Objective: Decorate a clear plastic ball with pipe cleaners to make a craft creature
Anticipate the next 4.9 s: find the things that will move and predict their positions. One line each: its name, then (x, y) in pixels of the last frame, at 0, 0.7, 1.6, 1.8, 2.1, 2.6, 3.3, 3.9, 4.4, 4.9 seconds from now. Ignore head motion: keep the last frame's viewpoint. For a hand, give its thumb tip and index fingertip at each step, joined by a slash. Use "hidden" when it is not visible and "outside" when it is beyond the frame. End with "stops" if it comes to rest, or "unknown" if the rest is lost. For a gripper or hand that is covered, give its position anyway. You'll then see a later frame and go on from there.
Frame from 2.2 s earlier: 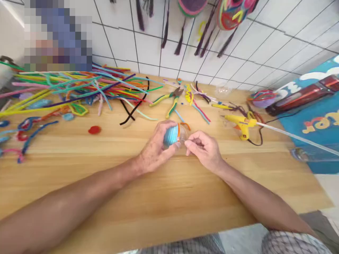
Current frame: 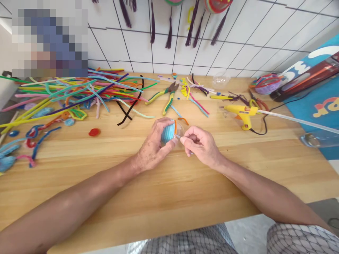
clear plastic ball wrapped in blue and orange pipe cleaners: (172, 132) (173, 132) (172, 133) (172, 133) (172, 133) (172, 132) (164, 125) (172, 134) stops
small metal scissors: (181, 138) (181, 139) (188, 135) (184, 136) (183, 136) (186, 136) (188, 144) (191, 147) stops
left hand: (176, 141)/(176, 123) (176, 142)/(180, 128) (176, 141)/(178, 126) (176, 140)/(178, 126) (176, 141)/(179, 127) (175, 140)/(178, 125) (163, 123)/(162, 114) (175, 139)/(175, 124) (173, 141)/(175, 126) (169, 133)/(172, 124)
right hand: (178, 139)/(185, 143) (179, 139)/(185, 142) (188, 133)/(188, 137) (185, 136)/(185, 137) (184, 138)/(184, 141) (186, 138)/(187, 141) (188, 136)/(189, 137) (176, 147)/(179, 127) (171, 150)/(178, 129) (176, 148)/(175, 124)

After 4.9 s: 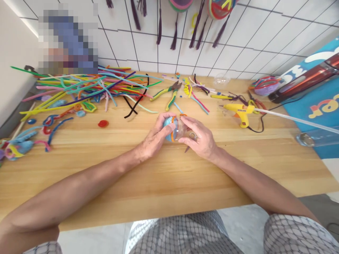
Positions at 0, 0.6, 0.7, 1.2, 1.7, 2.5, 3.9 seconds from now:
yellow hot glue gun: (242, 110) (242, 110) (242, 110) (239, 109) (215, 119) (209, 122) (209, 122)
left hand: (172, 125)/(175, 118) (176, 134)/(178, 119) (177, 135)/(180, 120) (179, 133)/(183, 119) stops
right hand: (177, 140)/(177, 118) (194, 126)/(196, 114) (212, 125)/(215, 122) (234, 115)/(236, 113) (204, 126)/(209, 128) (205, 130)/(213, 135) (205, 131)/(214, 137)

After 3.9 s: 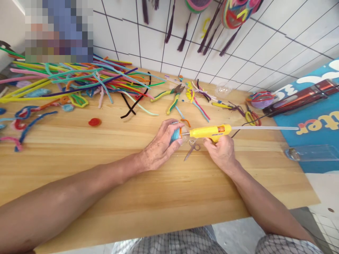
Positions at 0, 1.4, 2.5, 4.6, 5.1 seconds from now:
yellow hot glue gun: (212, 131) (212, 132) (211, 132) hidden (237, 113)

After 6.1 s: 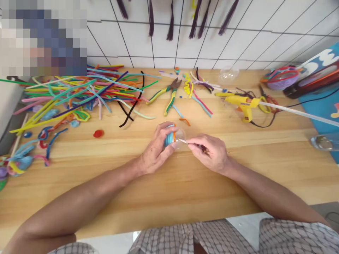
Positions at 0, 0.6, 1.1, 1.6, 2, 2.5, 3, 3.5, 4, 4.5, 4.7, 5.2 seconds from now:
small metal scissors: (189, 143) (188, 145) (188, 146) (187, 146) (186, 145) (186, 146) (186, 151) stops
left hand: (174, 145)/(180, 130) (175, 145)/(180, 130) (175, 145)/(179, 129) (175, 145)/(179, 129) (175, 145)/(181, 129) (176, 145)/(180, 129) (177, 146)/(180, 130) (178, 145)/(181, 130) (178, 148)/(182, 131) (178, 148)/(182, 130) stops
right hand: (190, 144)/(185, 143) (187, 145)/(179, 144) (187, 146)/(179, 145) (187, 144)/(178, 144) (187, 146)/(178, 144) (187, 145)/(178, 143) (187, 149)/(179, 145) (185, 151)/(180, 146) (184, 152)/(181, 146) (184, 152)/(181, 145) (183, 154)/(180, 146) (186, 155)/(179, 147)

